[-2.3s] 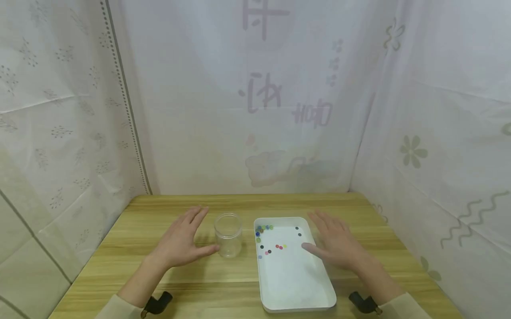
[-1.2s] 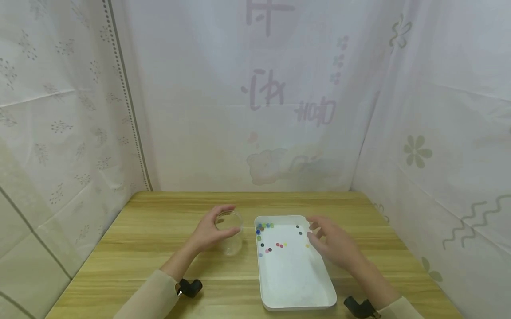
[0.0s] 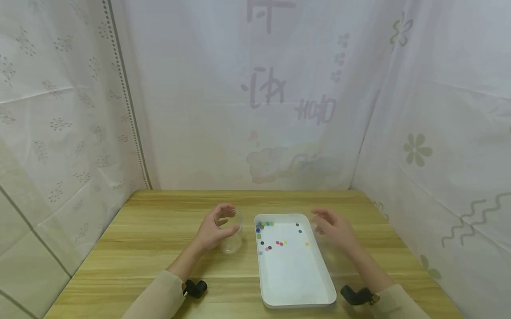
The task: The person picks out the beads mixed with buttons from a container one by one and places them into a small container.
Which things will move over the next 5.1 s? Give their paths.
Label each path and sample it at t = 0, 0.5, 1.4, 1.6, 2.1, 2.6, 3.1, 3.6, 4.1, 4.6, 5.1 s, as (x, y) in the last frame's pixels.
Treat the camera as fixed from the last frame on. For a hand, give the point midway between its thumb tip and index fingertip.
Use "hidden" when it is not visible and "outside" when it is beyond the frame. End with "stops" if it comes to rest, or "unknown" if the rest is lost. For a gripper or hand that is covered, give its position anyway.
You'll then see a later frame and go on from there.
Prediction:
right hand: (323, 215) (324, 205) (296, 206) (292, 208) (284, 213) (280, 217) (276, 223) (273, 228) (271, 235) (269, 237) (268, 238)

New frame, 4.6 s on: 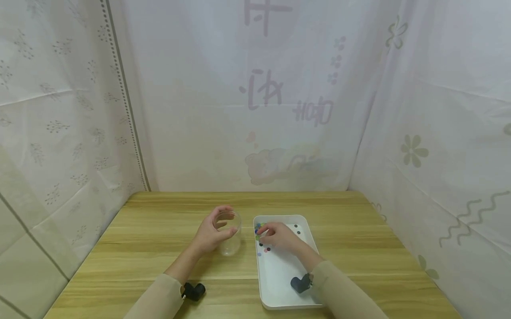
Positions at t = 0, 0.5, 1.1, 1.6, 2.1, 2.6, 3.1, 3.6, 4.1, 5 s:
light green bead: (258, 237) (257, 238) (257, 238) (257, 238) (258, 237) (261, 231) (265, 224) (271, 216) (271, 211) (262, 204)
right hand: (268, 239) (267, 241) (266, 240) (266, 240) (267, 239) (270, 232) (275, 226) (281, 218) (281, 213) (272, 207)

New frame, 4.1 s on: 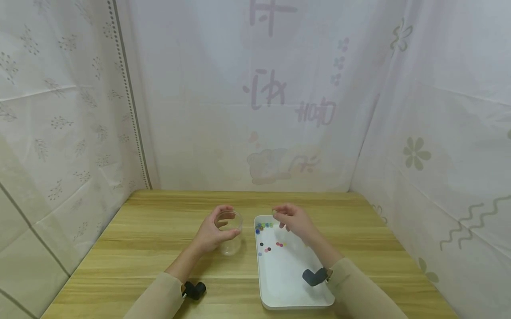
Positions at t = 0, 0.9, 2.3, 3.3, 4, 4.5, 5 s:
light green bead: (273, 212) (264, 205) (239, 203) (226, 211) (227, 211) hidden hidden
right hand: (282, 214) (274, 207) (246, 205) (236, 213) (236, 214) (242, 207) (265, 201)

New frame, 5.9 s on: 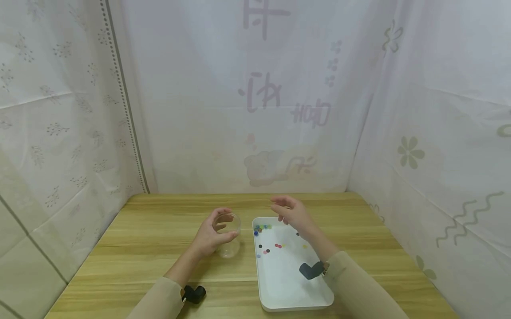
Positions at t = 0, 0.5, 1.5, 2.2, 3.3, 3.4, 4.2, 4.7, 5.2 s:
right hand: (280, 204) (283, 207) (276, 215) (266, 229) (266, 237) (266, 237) (265, 239) (265, 237) (267, 229)

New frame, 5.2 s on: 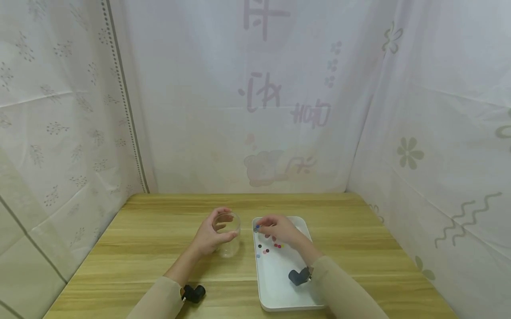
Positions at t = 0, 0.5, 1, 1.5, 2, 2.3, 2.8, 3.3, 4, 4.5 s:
blue bead: (258, 227) (261, 220) (262, 213) (257, 206) (247, 201) (241, 200) (236, 203) (230, 207) (233, 242) (233, 242)
right hand: (267, 229) (270, 223) (271, 217) (266, 209) (256, 204) (249, 205) (242, 206) (237, 210) (236, 210) (248, 205)

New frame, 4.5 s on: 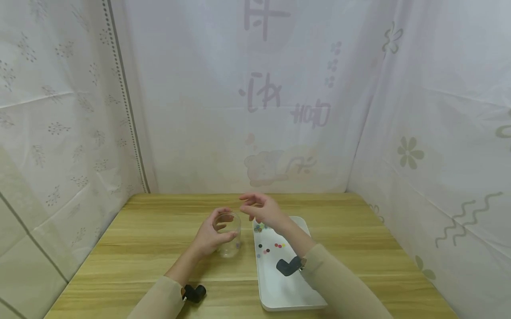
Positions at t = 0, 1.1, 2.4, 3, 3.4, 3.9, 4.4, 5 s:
right hand: (249, 205) (273, 211) (269, 230) (269, 233) stops

